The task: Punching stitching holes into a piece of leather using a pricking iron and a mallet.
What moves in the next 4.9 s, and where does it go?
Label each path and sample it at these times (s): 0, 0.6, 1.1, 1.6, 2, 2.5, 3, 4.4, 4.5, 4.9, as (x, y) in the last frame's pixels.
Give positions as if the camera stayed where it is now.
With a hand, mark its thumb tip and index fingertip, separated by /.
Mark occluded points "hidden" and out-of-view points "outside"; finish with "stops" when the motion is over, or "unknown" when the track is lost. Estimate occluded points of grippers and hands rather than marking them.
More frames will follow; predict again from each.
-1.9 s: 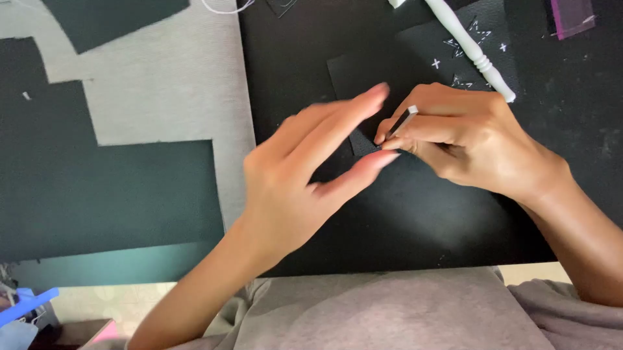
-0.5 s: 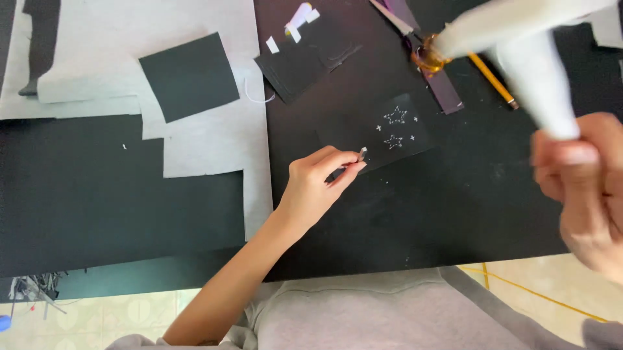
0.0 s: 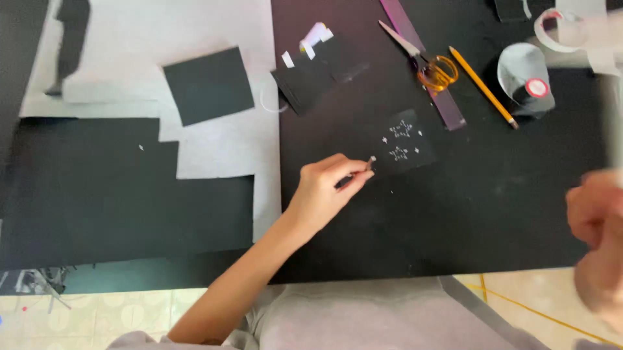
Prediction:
metal pricking iron: (369, 164) (370, 171) (370, 170) (367, 174) (367, 173) (392, 184) (417, 205) (394, 209) stops
white mallet: (615, 107) (485, 154) (559, 135) (467, 130) (397, 126) (392, 123) stops
left hand: (369, 174)/(367, 171) (367, 176)/(365, 174) (369, 176)/(366, 176) (369, 179)/(369, 173) (347, 181)/(353, 175) (344, 193)/(353, 185) (352, 188)/(355, 187) stops
right hand: (617, 190)/(595, 239) (489, 219)/(474, 210) (561, 213)/(571, 219) unknown

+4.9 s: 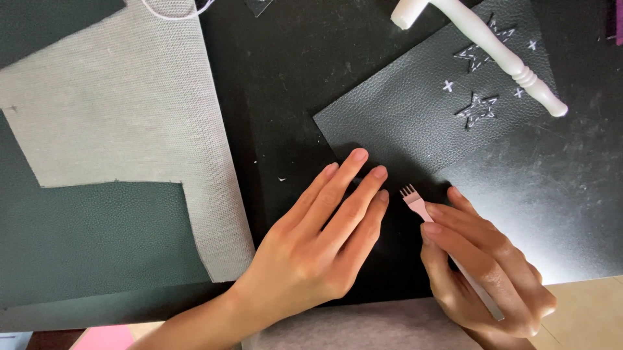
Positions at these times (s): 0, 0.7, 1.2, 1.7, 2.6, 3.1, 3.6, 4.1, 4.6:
metal pricking iron: (453, 253) (462, 126) (420, 102) (417, 112) (399, 123) (391, 127) (384, 127) (389, 126) (397, 143)
black leather piece with stitched stars: (437, 101) (428, 82) (422, 75) stops
left hand: (373, 216)/(385, 195) (356, 182)/(360, 189) (342, 181)/(348, 185) (339, 180)/(344, 180) (340, 182)/(345, 181) (340, 181)/(343, 184) (345, 178)/(341, 188) (342, 177)/(343, 184) (342, 175)/(349, 179)
right hand: (427, 221)/(431, 229) (410, 164)/(418, 163) (394, 147)/(387, 151) (396, 147)/(382, 151) (388, 153)/(376, 153) (388, 154)/(378, 155) (385, 154)/(377, 158) (388, 156)/(382, 155) (391, 161)/(390, 166)

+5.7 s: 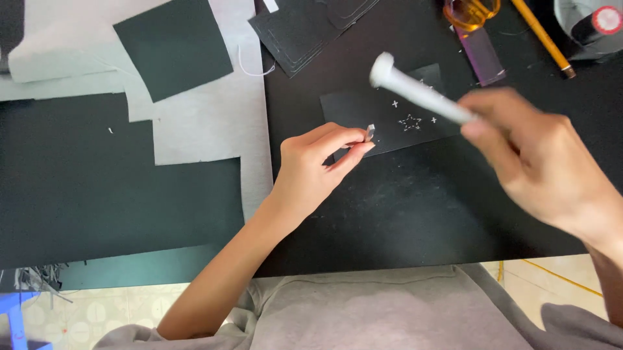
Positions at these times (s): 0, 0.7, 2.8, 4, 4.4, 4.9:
metal pricking iron: (369, 135) (371, 142) (371, 143) (435, 168) (445, 181) (448, 173)
white mallet: (428, 98) (453, 130) (499, 117) (392, 65) stops
black leather piece with stitched stars: (386, 115) (386, 115) (386, 115) (381, 114) (376, 114) (380, 89)
left hand: (368, 144)/(364, 144) (371, 153)/(367, 149) (369, 155)/(368, 152) (342, 173)/(352, 168) (348, 163)/(348, 157) (343, 149)/(348, 142)
right hand: (473, 128)/(464, 117) (531, 187)/(507, 180) (507, 207)/(489, 198) (412, 151)/(403, 167) (424, 171)/(434, 177) (428, 165)/(432, 166)

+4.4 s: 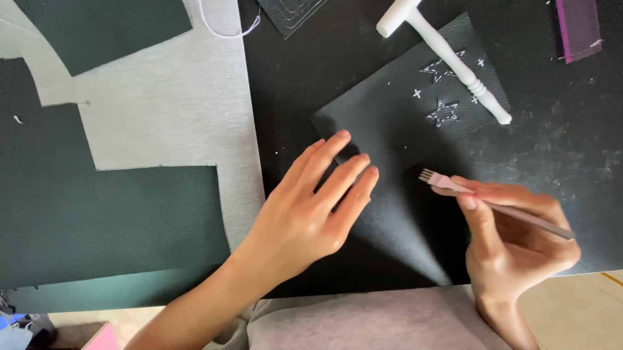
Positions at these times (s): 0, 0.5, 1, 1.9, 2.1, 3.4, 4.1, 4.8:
metal pricking iron: (496, 206) (505, 199) (511, 203) (515, 204) (515, 203) (482, 222) (498, 113) (441, 83)
black leather piece with stitched stars: (411, 103) (424, 67) (425, 68) (425, 68) (425, 68) (428, 103) (417, 82) (410, 77)
left hand: (368, 181)/(370, 173) (362, 160)/(369, 150) (376, 172)/(385, 168) (377, 158)/(374, 160) (370, 166)/(381, 174) (386, 201)/(392, 192) (355, 182)/(356, 193) (345, 188)/(350, 193)
right hand: (467, 188)/(481, 198) (478, 184)/(481, 184) (487, 186)/(487, 189) (490, 188)/(490, 191) (490, 188)/(490, 191) (456, 203)/(459, 205) (466, 133)/(465, 110) (409, 113)/(400, 123)

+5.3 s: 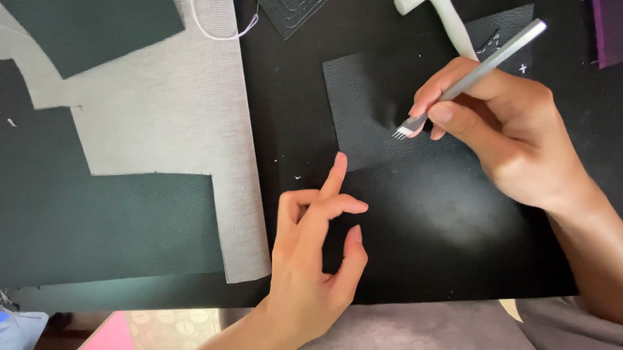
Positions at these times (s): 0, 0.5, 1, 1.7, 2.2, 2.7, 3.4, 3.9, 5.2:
metal pricking iron: (470, 79) (483, 75) (479, 98) (479, 109) (479, 112) (480, 117) (483, 129) (468, 138) (411, 131)
black leather piece with stitched stars: (423, 86) (429, 92) (440, 89) (439, 92) (436, 91) (444, 90) (451, 89) (454, 90) (444, 94)
left hand: (352, 230)/(361, 216) (358, 182)/(368, 137) (365, 171)/(374, 137) (365, 173)/(378, 130) (378, 168)/(372, 122) (369, 163)/(380, 129) (372, 165)/(394, 135) (373, 163)/(397, 138) (353, 157)/(368, 131)
right hand: (435, 106)/(421, 115) (447, 100)/(429, 105) (443, 126)/(425, 135) (441, 132)/(422, 139) (442, 134)/(422, 141) (436, 142)/(419, 144) (440, 150)/(422, 152) (438, 155)/(427, 161) (392, 155)/(391, 148)

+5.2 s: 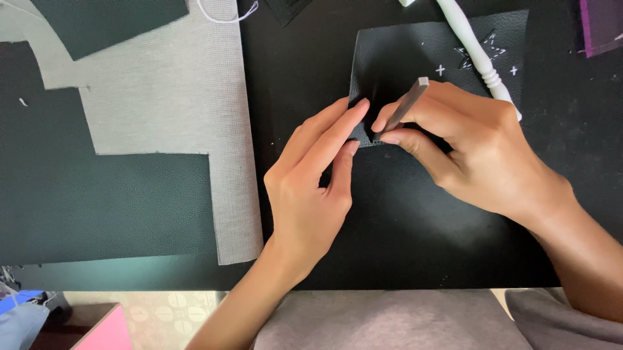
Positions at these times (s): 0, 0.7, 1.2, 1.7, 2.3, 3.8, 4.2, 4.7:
metal pricking iron: (402, 110) (417, 100) (408, 104) (412, 110) (411, 111) (406, 111) (397, 112) (399, 111)
right hand: (384, 134)/(383, 127) (393, 124)/(391, 122) (390, 127)/(390, 124) (391, 129)/(388, 129) (391, 131)/(388, 129) (388, 128)/(385, 130) stops

